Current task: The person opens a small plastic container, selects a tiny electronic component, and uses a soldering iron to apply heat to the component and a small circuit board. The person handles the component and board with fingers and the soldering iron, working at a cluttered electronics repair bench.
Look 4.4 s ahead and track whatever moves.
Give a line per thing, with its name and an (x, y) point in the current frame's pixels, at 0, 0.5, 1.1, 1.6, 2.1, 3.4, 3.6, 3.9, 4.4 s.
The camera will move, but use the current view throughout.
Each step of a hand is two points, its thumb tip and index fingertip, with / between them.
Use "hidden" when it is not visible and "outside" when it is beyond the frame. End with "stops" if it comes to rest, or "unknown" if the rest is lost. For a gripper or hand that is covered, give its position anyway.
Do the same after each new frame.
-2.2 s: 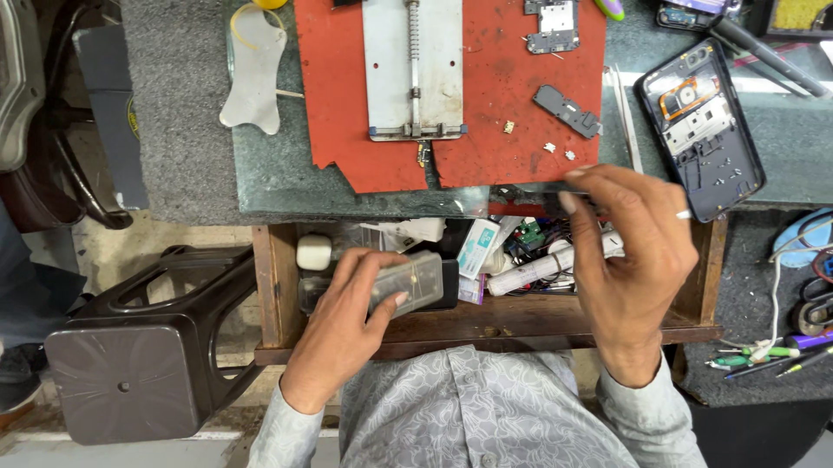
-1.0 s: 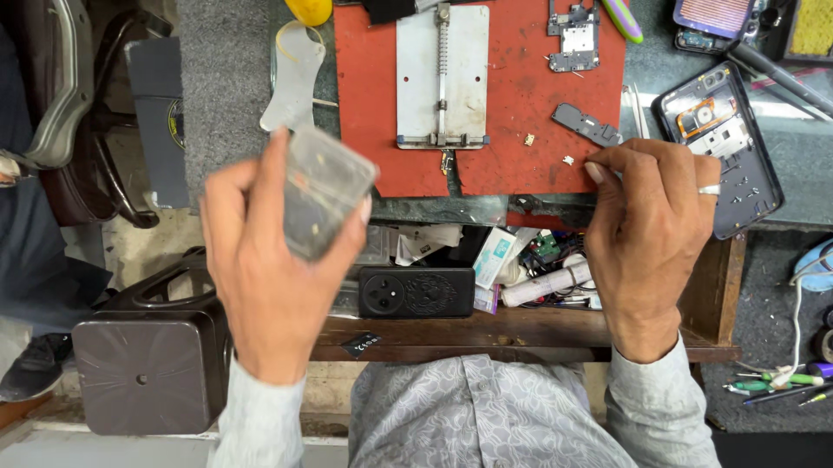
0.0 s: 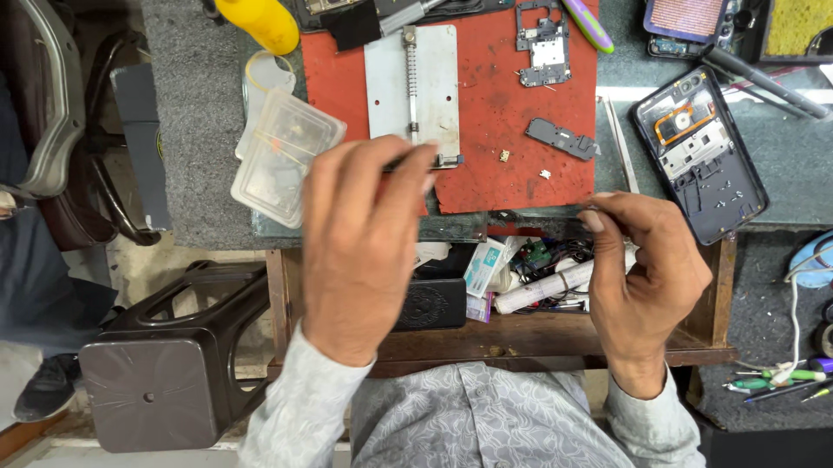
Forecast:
small circuit board: (419, 185) (419, 185) (419, 185) (419, 185) (408, 205) (516, 251) (517, 253) stops
left hand: (425, 182)/(426, 141) (396, 180)/(413, 140) (387, 186)/(412, 140) (390, 189)/(390, 159) (423, 211)/(405, 198) (512, 253)/(515, 221) (512, 258)/(515, 226) (510, 259)/(513, 230) (511, 263)/(517, 235)
right hand: (593, 205)/(604, 202) (568, 230)/(575, 223) (460, 227)/(442, 160) (475, 233)/(479, 213) (516, 238)/(522, 215) (538, 275)/(539, 260) (533, 278)/(542, 258) (535, 275)/(541, 257) (529, 275)/(536, 256)

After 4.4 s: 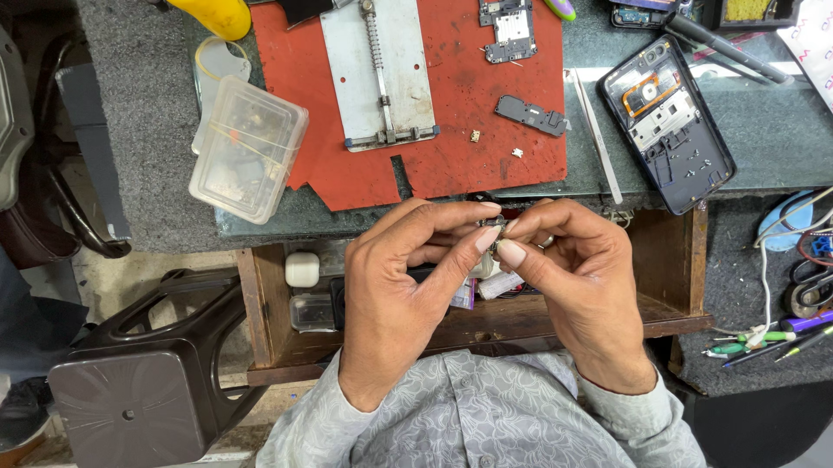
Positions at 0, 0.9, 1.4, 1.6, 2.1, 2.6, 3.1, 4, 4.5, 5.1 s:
small circuit board: (495, 237) (511, 251) (508, 248) (506, 245) (508, 243) (506, 242) stops
black smartphone: (338, 300) (407, 305) (399, 279) (388, 276) (377, 270) (378, 269) (380, 268) (378, 271) (385, 267) (414, 290)
left hand: (489, 238)/(493, 209) (399, 303)/(399, 279) (391, 307)/(397, 273) (381, 306)/(379, 258) (380, 296)/(332, 231) (383, 295)/(330, 223) (382, 295)/(340, 236) (393, 292)/(410, 270) (382, 293)/(391, 276) (407, 286)/(400, 276)
right hand: (508, 252)/(514, 232) (523, 274)/(527, 258) (514, 267)/(520, 254) (511, 264)/(516, 251) (514, 259)/(519, 244) (513, 260)/(518, 244) stops

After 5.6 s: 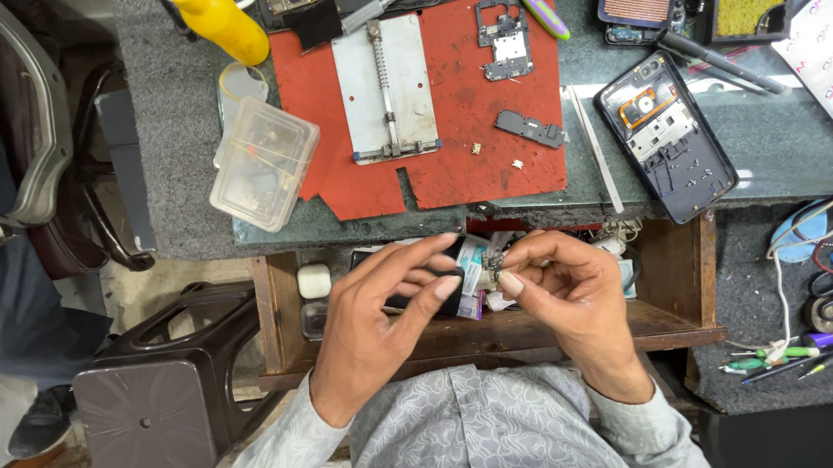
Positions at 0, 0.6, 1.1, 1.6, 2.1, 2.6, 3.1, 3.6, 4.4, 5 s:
small circuit board: (493, 261) (485, 262) (484, 264) (482, 265) (485, 267) (487, 273) (484, 276) stops
left hand: (445, 289)/(444, 245) (480, 271)/(477, 249) (483, 271)/(473, 256) (494, 272)/(479, 260) (491, 276)/(471, 262) (493, 279)/(476, 267) (489, 284)/(472, 272) (488, 283)/(470, 270) (480, 282)/(468, 268) (480, 283)/(468, 269)
right hand: (508, 281)/(510, 262) (513, 275)/(508, 258) (515, 275)/(508, 262) (523, 274)/(515, 257) (519, 263)/(510, 260) (522, 271)/(518, 275) (514, 279)/(515, 281) (514, 279)/(515, 279) (513, 272)/(510, 272) (511, 274)/(508, 274)

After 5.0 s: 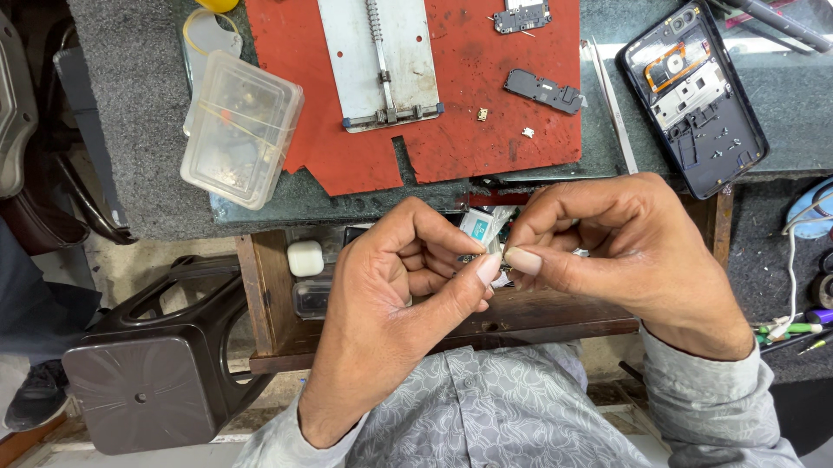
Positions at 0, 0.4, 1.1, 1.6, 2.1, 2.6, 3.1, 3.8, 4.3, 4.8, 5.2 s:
small circuit board: (484, 261) (484, 263) (485, 264) (485, 266) (482, 266) (477, 263) (478, 267) (479, 261) (484, 256) (498, 269) (499, 274)
left hand: (487, 270)/(473, 254) (491, 272)/(471, 257) (491, 275)/(471, 258) (494, 276)/(475, 260) (489, 275)/(469, 257) (483, 269)/(465, 253) (484, 273)/(465, 254) (477, 253)/(458, 252) (476, 264)/(459, 251) (483, 277)/(462, 265) (481, 278)/(464, 265)
right hand: (520, 258)/(516, 258) (520, 263)/(521, 260) (520, 265)/(521, 263) (521, 265)/(523, 264) (520, 260)/(525, 263) (534, 246)/(525, 246) (516, 261)/(511, 260) (505, 253)/(502, 252) (513, 251)/(498, 250) (518, 266)/(510, 262) (516, 271)/(516, 264)

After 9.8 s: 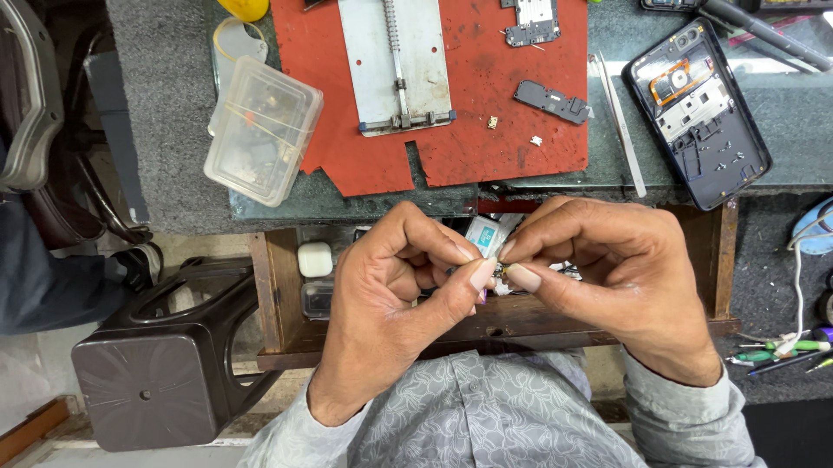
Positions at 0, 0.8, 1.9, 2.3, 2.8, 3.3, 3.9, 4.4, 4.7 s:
small circuit board: (498, 270) (458, 250) (432, 240) (428, 232) (428, 224) (438, 222) stops
black soldering iron: hidden hidden outside outside (629, 221) (573, 274) (569, 272) (570, 290) (610, 253)
left hand: (478, 275)/(458, 261) (444, 256)/(422, 246) (419, 245)/(401, 242) (415, 239)/(397, 236) (413, 229)/(394, 227) (423, 228)/(399, 222) stops
right hand: (527, 274)/(517, 254) (794, 156)/(813, 116) outside outside (583, 185)/(601, 186) (536, 254)/(547, 234) (527, 253)/(539, 232) (521, 264)/(531, 238) (574, 220)/(594, 208)

